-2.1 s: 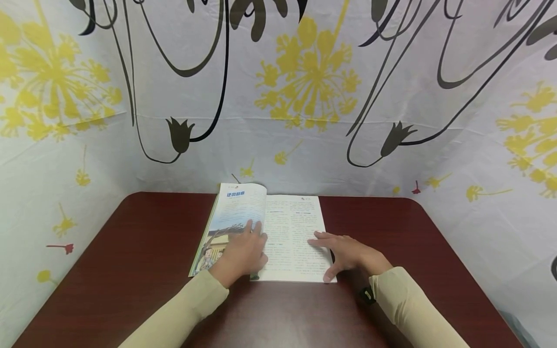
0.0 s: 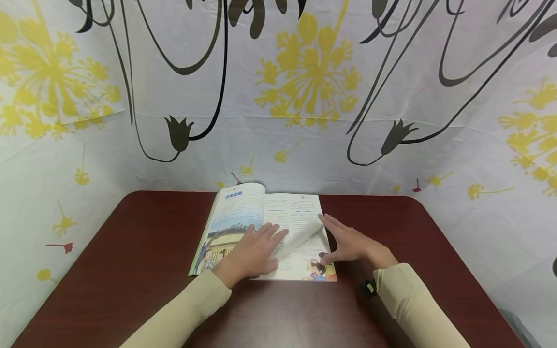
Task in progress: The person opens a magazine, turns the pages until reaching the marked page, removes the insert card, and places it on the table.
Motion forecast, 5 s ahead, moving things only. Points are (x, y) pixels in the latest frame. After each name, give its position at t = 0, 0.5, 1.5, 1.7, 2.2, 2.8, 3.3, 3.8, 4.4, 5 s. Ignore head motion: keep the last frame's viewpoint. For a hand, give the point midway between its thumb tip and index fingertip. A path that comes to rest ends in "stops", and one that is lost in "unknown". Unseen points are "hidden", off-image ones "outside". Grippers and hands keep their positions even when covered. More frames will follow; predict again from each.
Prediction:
left hand: (287, 244) (289, 232) (284, 238) (282, 238) (275, 232) (274, 236) (272, 236) (268, 236) (266, 237) (292, 253)
right hand: (325, 237) (326, 238) (321, 258) stops

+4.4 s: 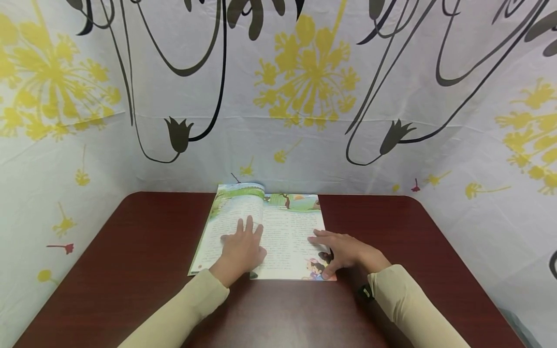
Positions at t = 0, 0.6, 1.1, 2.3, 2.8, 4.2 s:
left hand: (266, 236) (292, 252) (296, 259) (290, 248) (296, 242) (277, 247)
right hand: (320, 257) (320, 257) (320, 257) (323, 240) (328, 244) (324, 258)

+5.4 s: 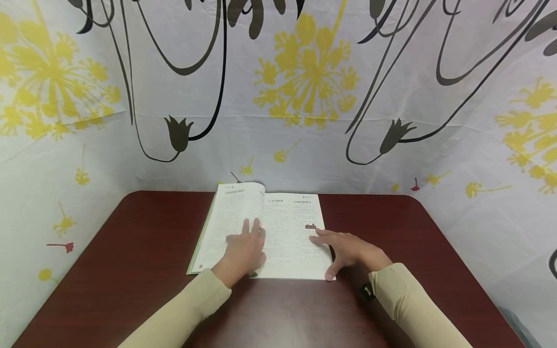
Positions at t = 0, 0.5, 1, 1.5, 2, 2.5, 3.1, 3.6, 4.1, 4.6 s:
left hand: (267, 241) (266, 240) (267, 239) (292, 247) (295, 253) (294, 249) (297, 238) (288, 231) (278, 247) (271, 246)
right hand: (324, 257) (323, 257) (323, 256) (321, 253) (319, 249) (319, 245) (329, 233) (321, 254) stops

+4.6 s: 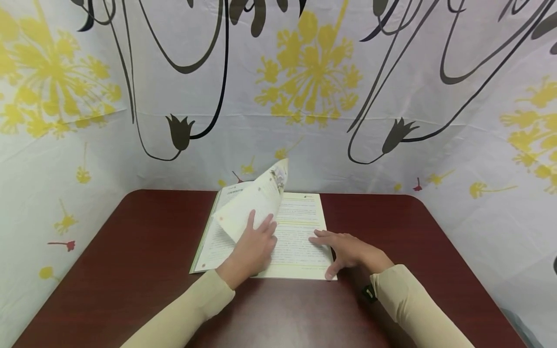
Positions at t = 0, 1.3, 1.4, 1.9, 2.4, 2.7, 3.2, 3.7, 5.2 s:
left hand: (273, 245) (274, 242) (280, 242) (298, 262) (295, 259) (293, 255) (293, 243) (295, 226) (272, 239)
right hand: (323, 258) (324, 259) (323, 259) (323, 258) (320, 254) (320, 253) (333, 238) (325, 248) (324, 251)

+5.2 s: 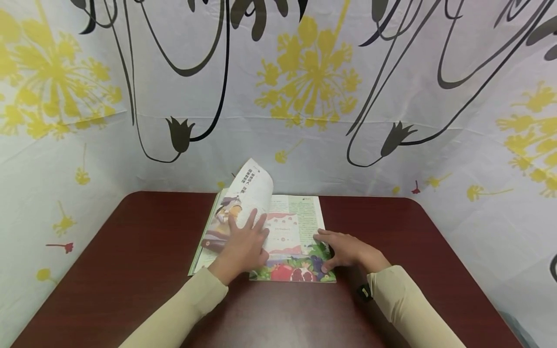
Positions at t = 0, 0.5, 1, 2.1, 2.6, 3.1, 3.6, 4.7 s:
pink and white card: (282, 236) (282, 236) (282, 236) (284, 234) (282, 237) (282, 239) (286, 235) (351, 232)
right hand: (323, 253) (320, 248) (305, 226) (291, 230) (293, 226) (294, 224) (299, 216) (365, 213)

